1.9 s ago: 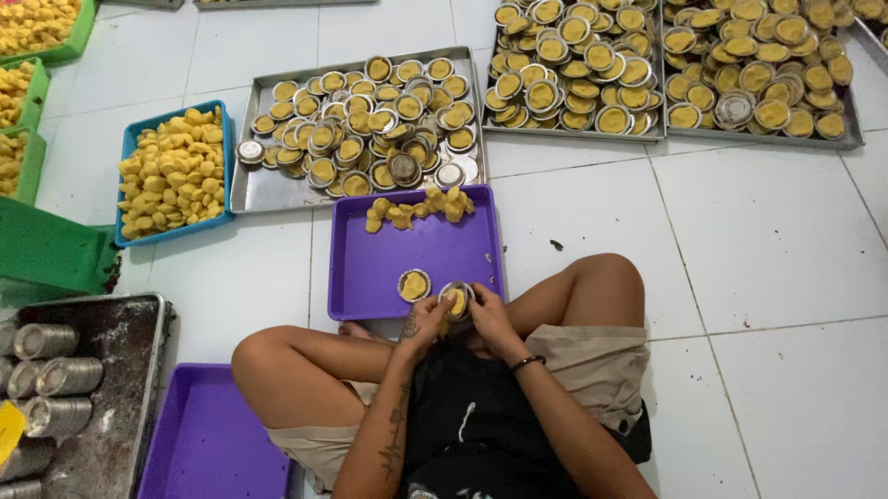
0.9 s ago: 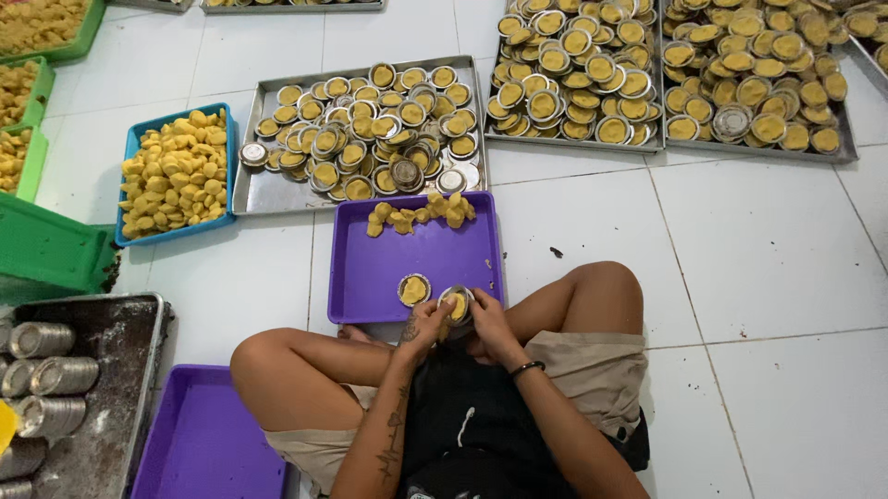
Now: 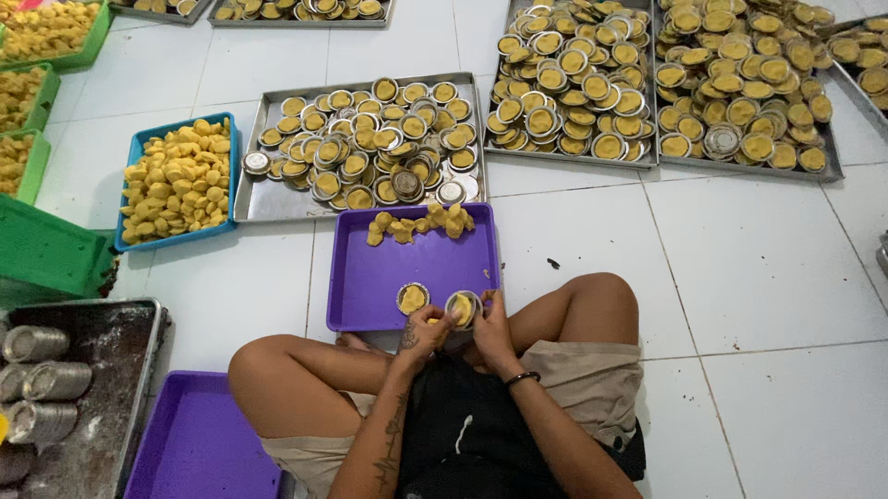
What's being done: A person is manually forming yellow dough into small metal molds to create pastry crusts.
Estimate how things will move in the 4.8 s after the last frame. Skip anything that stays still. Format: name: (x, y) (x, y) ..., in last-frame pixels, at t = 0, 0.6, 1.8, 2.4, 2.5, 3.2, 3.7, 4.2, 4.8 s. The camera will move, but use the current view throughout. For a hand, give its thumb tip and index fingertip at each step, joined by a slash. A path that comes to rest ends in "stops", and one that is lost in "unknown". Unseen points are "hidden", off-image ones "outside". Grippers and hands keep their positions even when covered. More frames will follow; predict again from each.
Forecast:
dough-filled metal mold: (463, 309) (459, 312) (362, 209) (311, 201) stops
small round metal mold: hidden hidden (471, 303) (451, 308) (452, 299) (456, 311) (442, 303) stops
lump of yellow dough: (433, 320) (428, 315) (405, 272) (438, 309) (442, 316) hidden hidden hidden hidden
left hand: (458, 311)/(450, 315) (454, 308)/(446, 301) (409, 262)/(403, 252) (447, 304)/(446, 301) (445, 298)/(443, 297) (455, 306)/(453, 307) (437, 298)/(442, 300) stops
right hand: (468, 306)/(477, 301) (471, 301)/(467, 294) (470, 310)/(477, 285) (448, 310)/(452, 312) (449, 302)/(452, 311) (459, 298)/(453, 305) (451, 311)/(443, 310) stops

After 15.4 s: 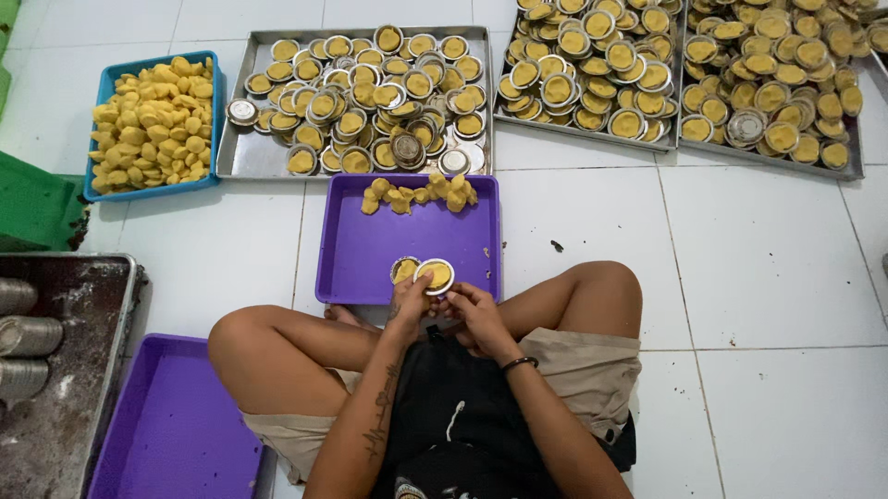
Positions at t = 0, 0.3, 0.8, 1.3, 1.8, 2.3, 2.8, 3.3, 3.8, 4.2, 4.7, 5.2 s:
small round metal mold: (434, 276) (438, 278) (439, 278) (439, 278) (440, 278) (440, 277) (438, 279) (443, 279) (446, 275) (434, 272) (436, 279) (399, 172)
stack of empty metal molds: (447, 306) (447, 307) (449, 307) (449, 307) (449, 307) (448, 306) (448, 307) (452, 306) (456, 286) (465, 276) (446, 295) (445, 289)
right hand: (447, 292)/(443, 289) (445, 292)/(441, 293) (446, 293)/(444, 287) (445, 294)/(443, 287) (444, 292)/(443, 287) (443, 292)/(440, 286) (445, 292)/(441, 286) (450, 292)/(448, 287) (466, 288)/(462, 287) (468, 289)/(465, 288) (459, 302)/(449, 290) (452, 303)/(446, 296)

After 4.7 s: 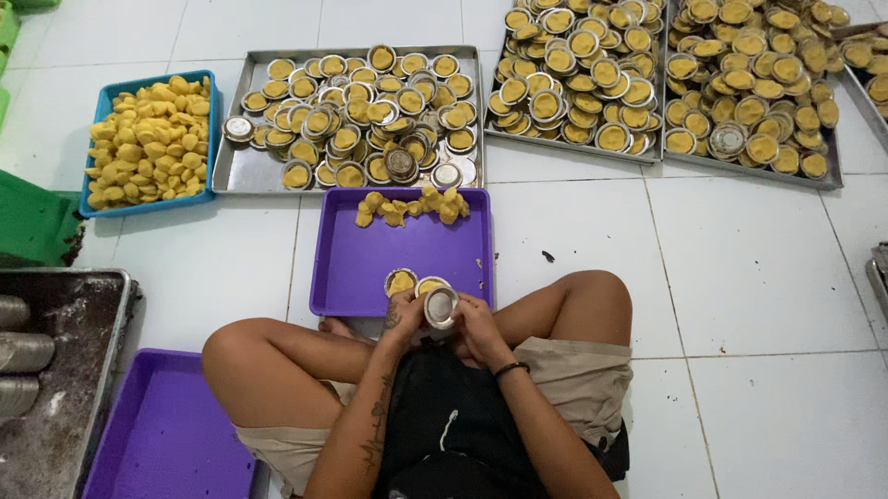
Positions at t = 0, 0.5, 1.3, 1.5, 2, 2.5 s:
small round metal mold: (431, 290) (395, 186) (401, 175) stops
stack of empty metal molds: (441, 306) (440, 300) (447, 291) stops
lump of yellow dough: hidden hidden (407, 279) (417, 280) (438, 296) (440, 296)
left hand: (431, 291)/(433, 297) (425, 276)/(426, 278) (415, 282)/(399, 264) (427, 281)/(417, 269) (451, 298)/(440, 286) (450, 298)/(442, 289)
right hand: (454, 313)/(444, 301) (448, 314)/(441, 307) (456, 298)/(454, 297) (454, 297)/(459, 299) (443, 292)/(443, 289) (441, 293)/(441, 289)

